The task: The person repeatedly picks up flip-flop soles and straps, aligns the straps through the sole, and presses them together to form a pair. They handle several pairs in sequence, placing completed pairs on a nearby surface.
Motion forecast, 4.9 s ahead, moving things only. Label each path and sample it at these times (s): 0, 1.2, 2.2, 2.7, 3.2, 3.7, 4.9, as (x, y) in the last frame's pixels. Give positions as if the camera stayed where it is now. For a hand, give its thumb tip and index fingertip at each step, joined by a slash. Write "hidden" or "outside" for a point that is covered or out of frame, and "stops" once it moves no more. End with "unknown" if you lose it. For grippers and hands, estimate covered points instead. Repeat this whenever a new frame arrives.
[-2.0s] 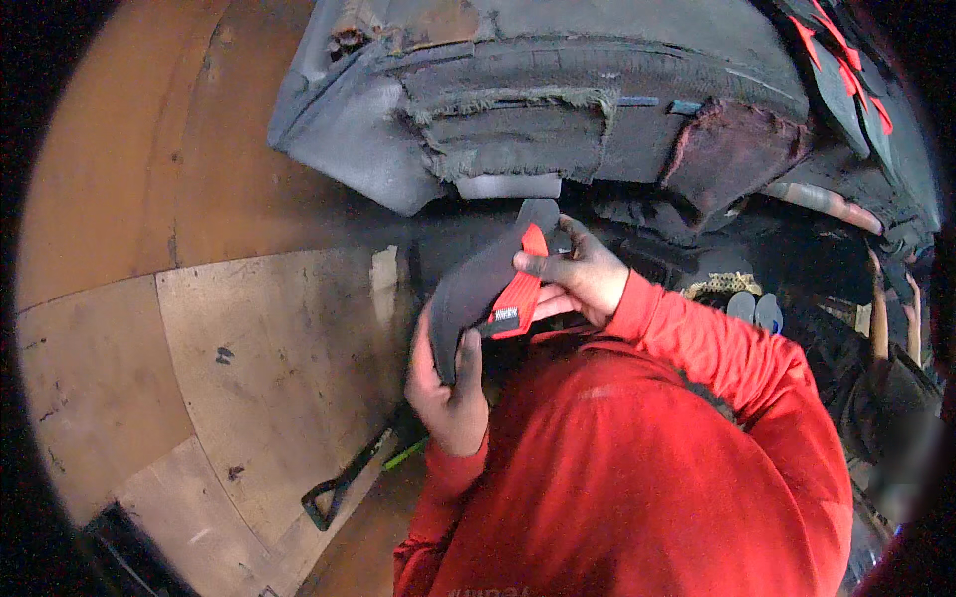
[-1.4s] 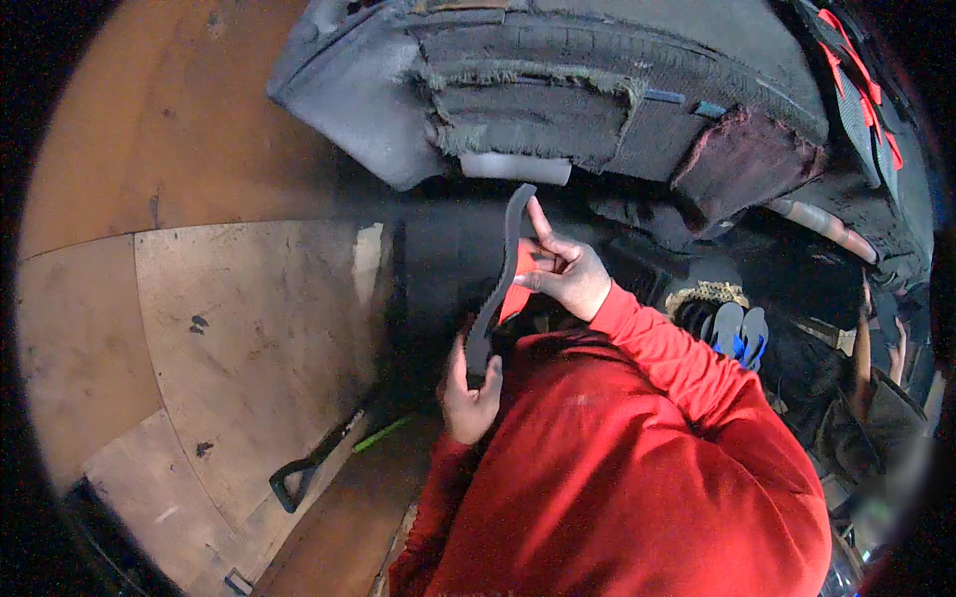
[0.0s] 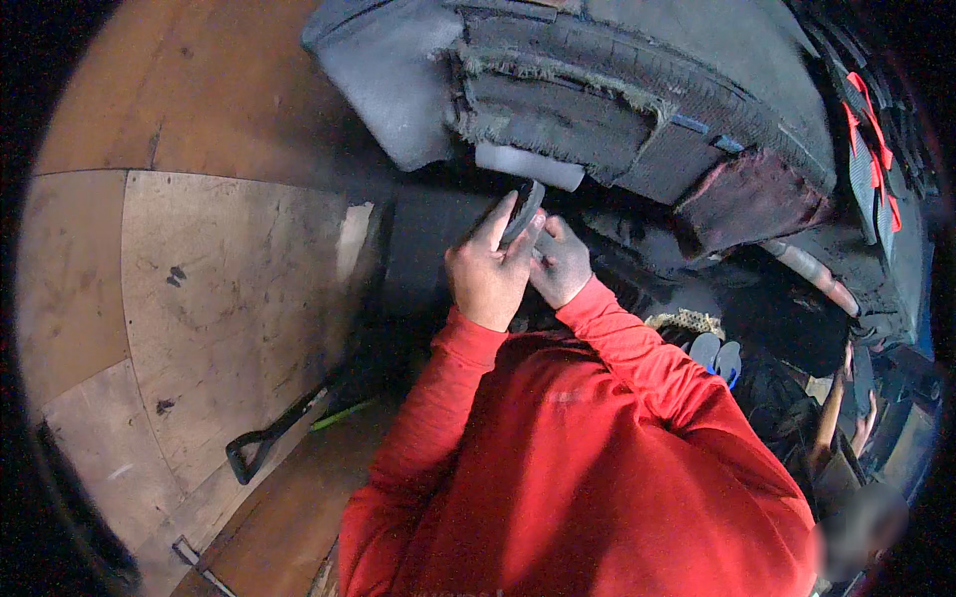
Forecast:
black flip-flop with red strap: (521, 218) (506, 274) (517, 222) (539, 221) (496, 234) (504, 220) (509, 282)
left hand: (533, 225)/(513, 196) (537, 222)/(538, 216) (533, 209)/(505, 195) (537, 226)/(528, 200) (494, 246)/(479, 218) (521, 221)/(510, 207) (487, 358)/(473, 339)
right hand: (515, 255)/(516, 226) (539, 244)/(530, 216) (506, 277)/(499, 259) (562, 253)/(535, 226) (532, 211)/(518, 195) (527, 214)/(508, 215) (519, 287)/(539, 210)

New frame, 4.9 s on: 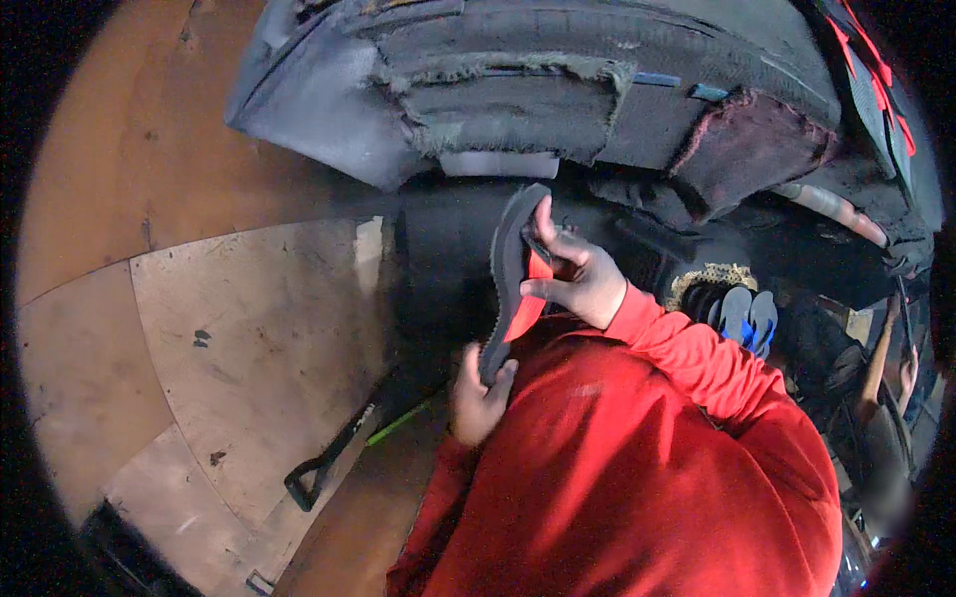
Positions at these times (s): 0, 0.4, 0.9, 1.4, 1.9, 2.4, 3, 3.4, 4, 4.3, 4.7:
black flip-flop with red strap: (514, 281) (504, 245) (523, 272) (517, 219) (493, 304) (532, 268) (507, 231) (531, 256) (470, 228) (378, 301) (569, 215)
left hand: (507, 359)/(491, 343) (512, 220)/(503, 196) (536, 217)/(531, 181) (516, 235)/(492, 194) (506, 248)/(483, 204) (536, 256)/(535, 204) (516, 227)/(504, 201) (524, 192)/(523, 200) (427, 310)/(416, 279) (344, 356)/(362, 302) (509, 249)/(510, 218)
right hand: (524, 284)/(529, 200) (507, 308)/(484, 241) (535, 244)/(514, 202) (519, 287)/(498, 231) (513, 290)/(491, 212) (543, 285)/(524, 232) (524, 290)/(508, 242) (527, 282)/(518, 233) (474, 310)/(421, 296) (417, 408)/(364, 386) (628, 224)/(621, 212)

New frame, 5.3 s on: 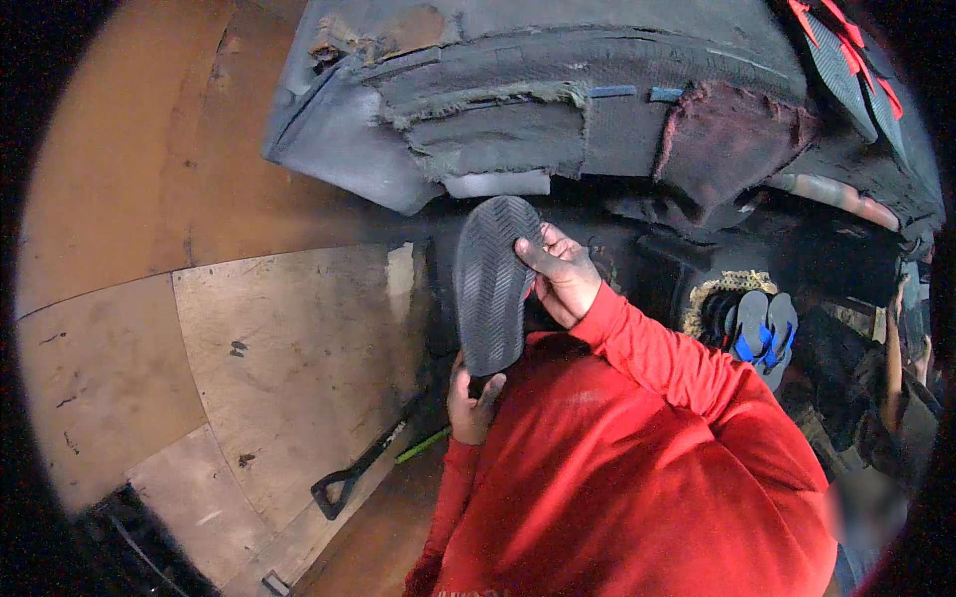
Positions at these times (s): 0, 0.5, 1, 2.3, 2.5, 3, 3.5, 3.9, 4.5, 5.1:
black flip-flop with red strap: (493, 284) (528, 262) (509, 238) (556, 222) (547, 228) (555, 287) (508, 230) (533, 222) (468, 273) outside
left hand: (493, 372)/(470, 349) (534, 230)/(532, 224) (495, 264)/(474, 234) (525, 235)/(520, 222) (500, 268)/(492, 243) (505, 272)/(509, 260) (502, 223)/(493, 207) (487, 239)/(478, 224) (412, 330)/(397, 310) (491, 171)/(441, 99)
right hand: (522, 239)/(511, 224) (573, 259)/(570, 258) (575, 208)/(556, 203) (563, 265)/(547, 222) (567, 316)/(543, 283) (587, 318)/(586, 262) (513, 280)/(508, 231) (553, 269)/(509, 228) (494, 315)/(440, 299) (838, 119)/(831, 32)

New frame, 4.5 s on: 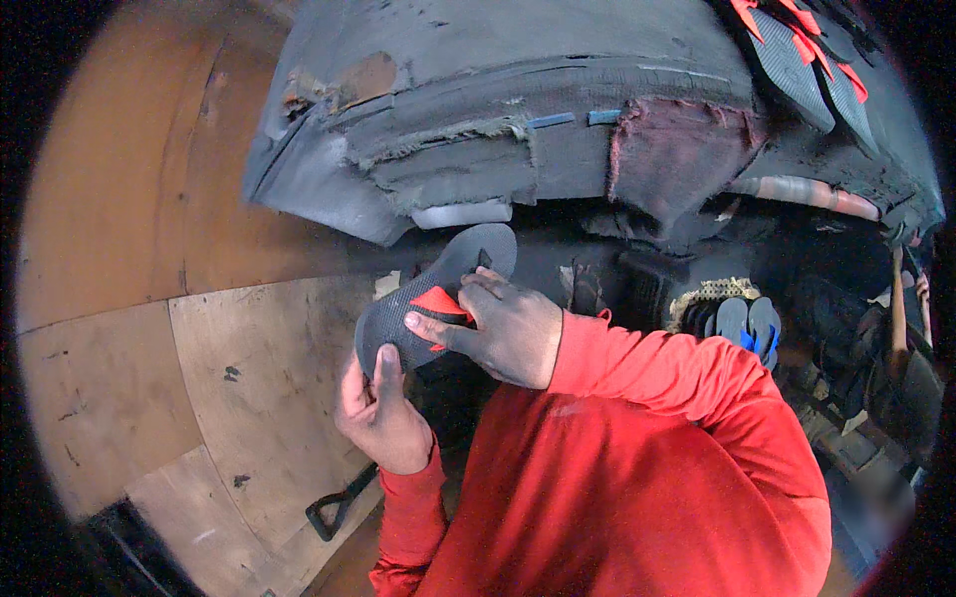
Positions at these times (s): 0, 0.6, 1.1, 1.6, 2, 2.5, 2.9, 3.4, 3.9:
black flip-flop with red strap: (433, 298) (481, 16) (553, 31) stops
black flip-flop with red strap: (784, 63) (784, 63) (675, 3) (509, 284) (495, 242) (496, 245) (476, 254) (484, 248) (498, 294)
left hand: (386, 353)/(373, 334) (427, 209)/(392, 144) (438, 320)/(464, 277) (488, 290)/(489, 279) (501, 240)/(485, 230) (493, 237)/(480, 228) (481, 256)/(463, 237) (485, 276)/(468, 249) (482, 336)/(480, 310)
right hand: (463, 337)/(410, 324) (780, 112)/(754, 20) (786, 52)/(754, 10) (528, 339)/(503, 306) (500, 291)/(488, 261) (495, 295)/(484, 261) (484, 296)/(473, 255) (486, 307)/(471, 260) (505, 340)/(485, 312)

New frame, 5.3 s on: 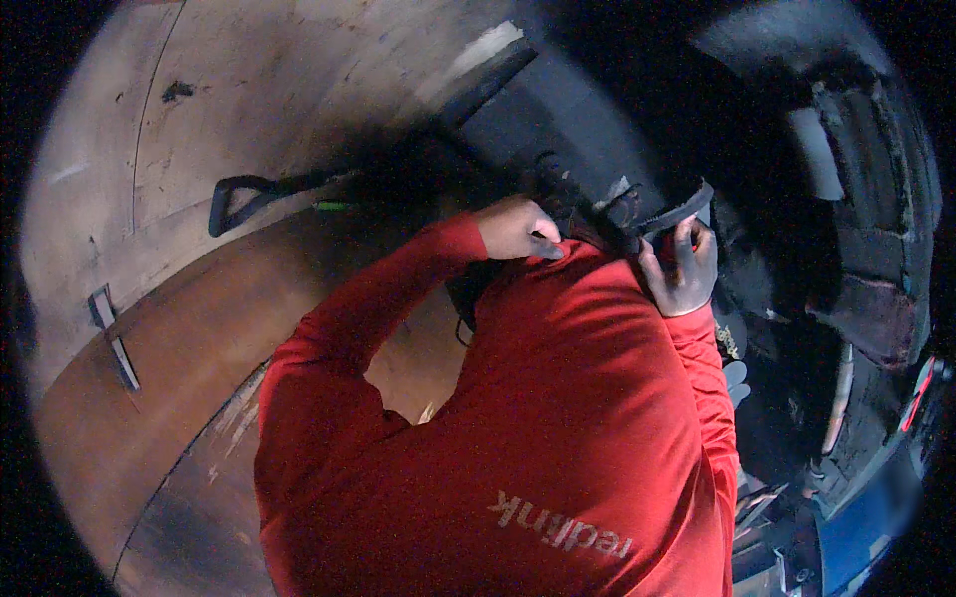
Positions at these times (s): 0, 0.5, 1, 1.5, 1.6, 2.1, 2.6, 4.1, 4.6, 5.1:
black flip-flop with red strap: (672, 218) (678, 221) (680, 209) (684, 204) (693, 205) (710, 198) (735, 173) (729, 158) stops
left hand: (560, 257)/(548, 252) (529, 232)/(524, 226) (488, 221)/(488, 217) (472, 229)/(472, 221) (467, 231)/(467, 222) (438, 252)/(437, 241) (685, 182)/(679, 123) (734, 183)/(754, 143) (769, 182)/(776, 143) (759, 181)/(750, 152)
right hand: (646, 249)/(687, 205) (645, 248)/(692, 207) (641, 234)/(687, 193) (644, 227)/(685, 187) (650, 225)/(693, 186) (667, 218)/(712, 183) (686, 192)/(714, 163) (742, 159)/(737, 126) (738, 158)/(723, 138) (737, 174)/(717, 159)

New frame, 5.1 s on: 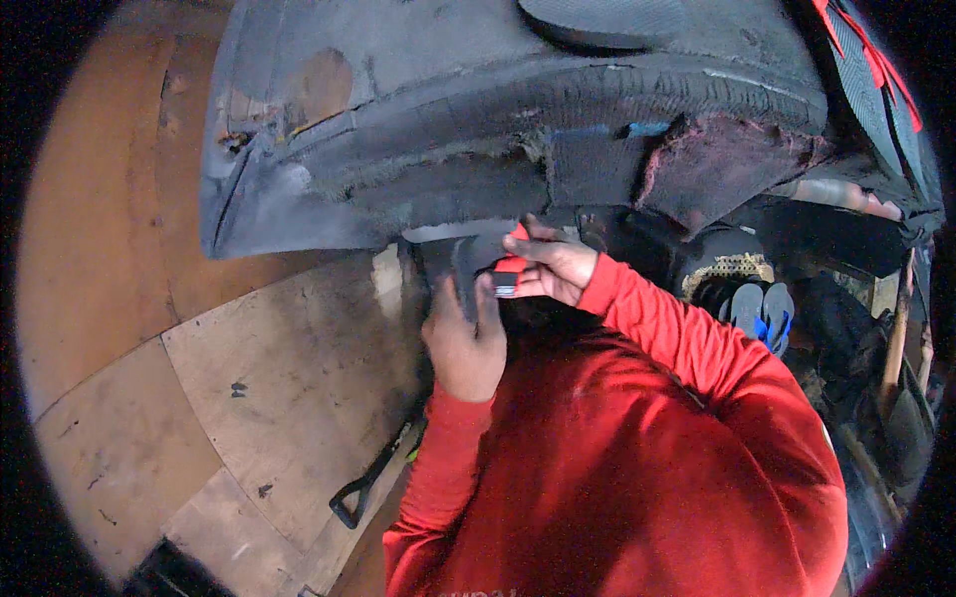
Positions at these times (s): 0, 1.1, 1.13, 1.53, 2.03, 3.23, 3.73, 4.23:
black flip-flop with red strap: (481, 264) (469, 342) (466, 331) (487, 266) (476, 277) (490, 304) (509, 251) (483, 274)
left hand: (485, 276)/(466, 260) (486, 397)/(437, 360) (488, 387)/(435, 349) (490, 268)/(467, 237) (451, 299)/(446, 284) (505, 290)/(496, 266) (513, 279)/(493, 244) (484, 272)/(462, 244)
right hand: (513, 243)/(502, 241) (485, 300)/(463, 260) (481, 294)/(458, 257) (505, 248)/(492, 248) (507, 248)/(520, 228) (506, 335)/(487, 251) (520, 281)/(502, 258) (495, 340)/(474, 295)

